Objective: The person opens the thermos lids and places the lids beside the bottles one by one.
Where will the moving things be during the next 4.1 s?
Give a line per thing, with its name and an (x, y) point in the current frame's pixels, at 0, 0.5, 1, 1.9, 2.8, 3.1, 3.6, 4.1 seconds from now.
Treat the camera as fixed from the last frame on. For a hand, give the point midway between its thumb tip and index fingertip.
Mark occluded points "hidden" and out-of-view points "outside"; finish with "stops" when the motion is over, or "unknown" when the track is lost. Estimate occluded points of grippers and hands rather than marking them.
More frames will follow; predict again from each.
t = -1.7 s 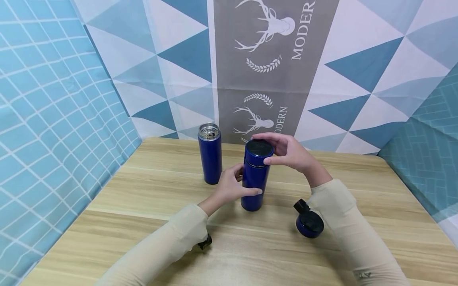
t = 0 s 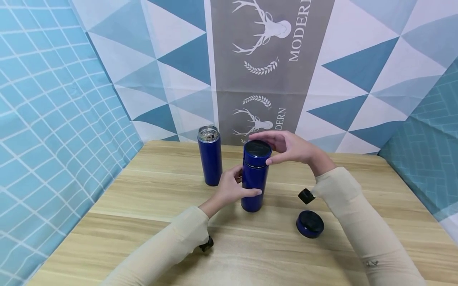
blue thermos bottle: (253, 184) (254, 185) (253, 185) (253, 184) (253, 184) (253, 183) (255, 177) (254, 162)
blue thermos lid with black top: (257, 151) (257, 151) (256, 152) (273, 144) (303, 167) (308, 176) (311, 189) (309, 196)
left hand: (253, 180) (254, 180) (254, 180) (253, 180) (253, 180) (252, 180) (254, 175) (254, 161)
right hand: (255, 151) (247, 155) (247, 153) (265, 145) (297, 169) (302, 179) (304, 192) (303, 198)

